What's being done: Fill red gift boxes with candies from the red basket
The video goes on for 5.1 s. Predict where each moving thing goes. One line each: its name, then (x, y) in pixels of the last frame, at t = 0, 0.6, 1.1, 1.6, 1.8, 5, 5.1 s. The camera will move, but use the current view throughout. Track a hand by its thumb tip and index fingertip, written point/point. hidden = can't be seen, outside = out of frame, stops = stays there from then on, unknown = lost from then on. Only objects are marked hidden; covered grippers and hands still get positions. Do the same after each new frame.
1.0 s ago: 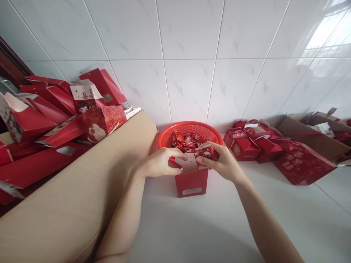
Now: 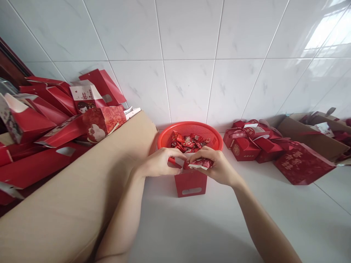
red gift box with window: (191, 179) (191, 178) (190, 179) (190, 179) (190, 179) (178, 192) (180, 191)
bunch of red wrapped candies: (200, 163) (207, 149) (190, 162) hidden hidden hidden hidden
left hand: (182, 171)/(190, 162) (183, 171)/(189, 161) (182, 169)/(190, 161) (180, 166)/(189, 159) (182, 166)/(190, 160) (173, 164)/(187, 162) (173, 164)/(188, 162)
right hand: (192, 167)/(190, 164) (209, 148)/(209, 145) (197, 165)/(188, 161) (193, 167)/(188, 172) (194, 166)/(184, 169) unknown

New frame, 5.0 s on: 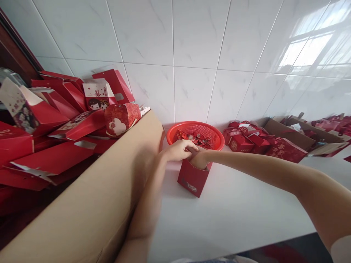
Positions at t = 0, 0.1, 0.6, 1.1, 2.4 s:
red gift box with window: (194, 177) (195, 177) (194, 177) (197, 178) (213, 167)
left hand: (187, 154)/(199, 152) (187, 154)/(199, 152) (189, 153)/(201, 152) (192, 152)/(203, 153) (208, 151)/(208, 151)

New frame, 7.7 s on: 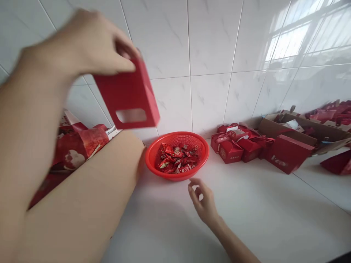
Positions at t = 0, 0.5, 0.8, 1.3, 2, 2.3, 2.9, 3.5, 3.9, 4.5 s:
red gift box with window: (129, 91) (175, 203) (171, 207) (169, 200) stops
bunch of red wrapped candies: hidden hidden hidden hidden hidden hidden (179, 145) (185, 141) (202, 141) (202, 141)
left hand: (128, 52)/(131, 53) (176, 176)/(183, 180) (172, 184)/(184, 183) (164, 151)/(168, 148) (178, 155)/(181, 152) (177, 157)/(181, 150) (182, 148)/(181, 150) (181, 144)/(186, 136) (181, 143)/(187, 138) (184, 146)/(182, 149)
right hand: (190, 188)/(187, 184) (186, 199)/(181, 186) (179, 211)/(180, 192) (178, 216)/(180, 193) (185, 225)/(182, 186) (188, 219)/(182, 185) (195, 179)/(193, 177) (187, 138)/(187, 140) (197, 139)/(199, 142) (198, 140)/(199, 142)

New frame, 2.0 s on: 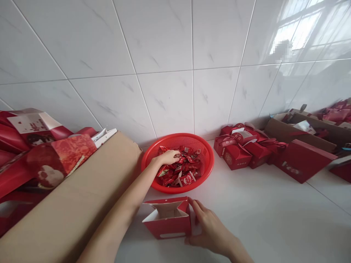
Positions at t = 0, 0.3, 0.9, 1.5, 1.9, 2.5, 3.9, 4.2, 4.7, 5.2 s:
bunch of red wrapped candies: hidden hidden (180, 151) (187, 147) (207, 147) (207, 148) (197, 145) (196, 146) (196, 150) (203, 149)
left hand: (179, 160)/(182, 156) (177, 163)/(182, 154) (184, 155)/(183, 156) (183, 150)/(188, 139) (182, 147)/(188, 141) (186, 150)/(184, 153) (190, 146)/(186, 142) (187, 146)/(186, 141) (153, 154)/(156, 151) (172, 150)/(175, 148)
right hand: (189, 248)/(184, 198) (192, 241)/(184, 197) (201, 195)/(198, 192) (190, 144)/(190, 146) (202, 146)/(204, 149) (203, 146)/(204, 148) (196, 144)/(196, 143) (196, 144)/(197, 144) (197, 143)/(199, 146) (204, 143)/(206, 144)

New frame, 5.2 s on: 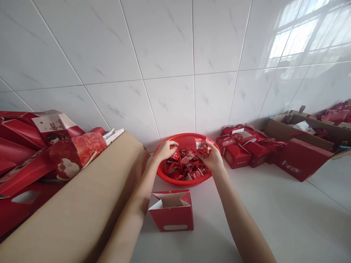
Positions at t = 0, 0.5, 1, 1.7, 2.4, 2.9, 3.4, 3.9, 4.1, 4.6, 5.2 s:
left hand: (175, 149)/(177, 147) (183, 151)/(180, 152) (177, 160)/(179, 156) (184, 156)/(187, 152) (174, 151)/(177, 149) (178, 163)/(184, 159) (175, 160)/(184, 159) (180, 144)/(181, 132) (183, 140)/(183, 131) (186, 156)/(188, 152) (174, 154)/(178, 150)

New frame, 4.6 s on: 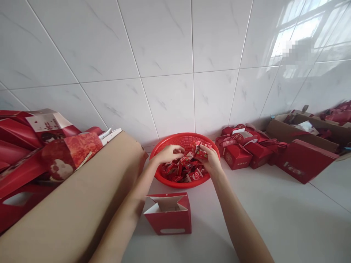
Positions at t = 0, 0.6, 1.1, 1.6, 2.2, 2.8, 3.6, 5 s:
left hand: (185, 156)/(187, 152) (172, 154)/(178, 151) (185, 180)/(191, 170) (180, 156)/(185, 154) (183, 172)/(184, 171) (178, 170)/(180, 167) (186, 177)/(188, 174) unknown

